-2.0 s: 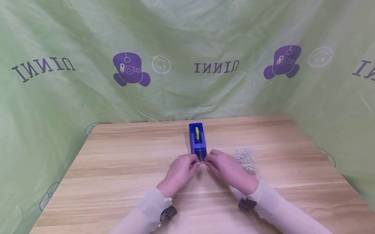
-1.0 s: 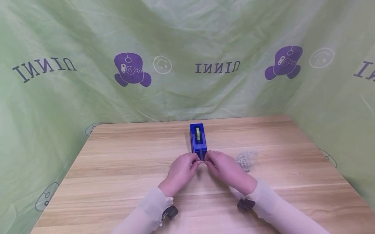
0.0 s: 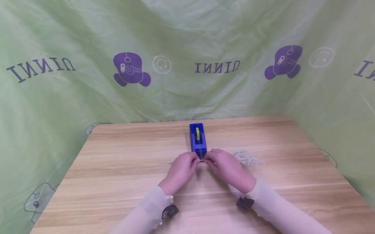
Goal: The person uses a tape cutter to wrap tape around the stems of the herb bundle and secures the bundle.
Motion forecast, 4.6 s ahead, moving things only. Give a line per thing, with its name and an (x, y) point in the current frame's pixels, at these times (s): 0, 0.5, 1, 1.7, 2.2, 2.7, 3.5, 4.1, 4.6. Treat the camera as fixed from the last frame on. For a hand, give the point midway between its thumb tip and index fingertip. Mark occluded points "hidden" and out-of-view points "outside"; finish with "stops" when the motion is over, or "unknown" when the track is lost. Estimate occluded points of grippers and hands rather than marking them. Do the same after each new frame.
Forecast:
left hand: (199, 163) (199, 162) (199, 162) (199, 161) (200, 161) (197, 152) stops

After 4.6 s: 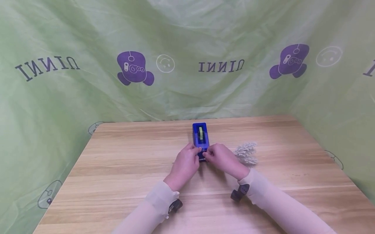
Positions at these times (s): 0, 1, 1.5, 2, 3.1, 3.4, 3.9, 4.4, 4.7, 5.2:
dried herb bundle: (245, 154) (245, 152) (248, 153) (248, 155) (251, 156) (251, 156) (251, 154) (251, 157) stops
left hand: (199, 153) (199, 151) (202, 159) (202, 161) stops

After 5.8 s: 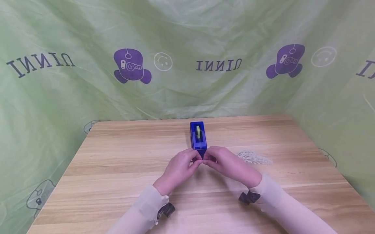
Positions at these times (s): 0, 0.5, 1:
right hand: (205, 164) (205, 164) (213, 166)

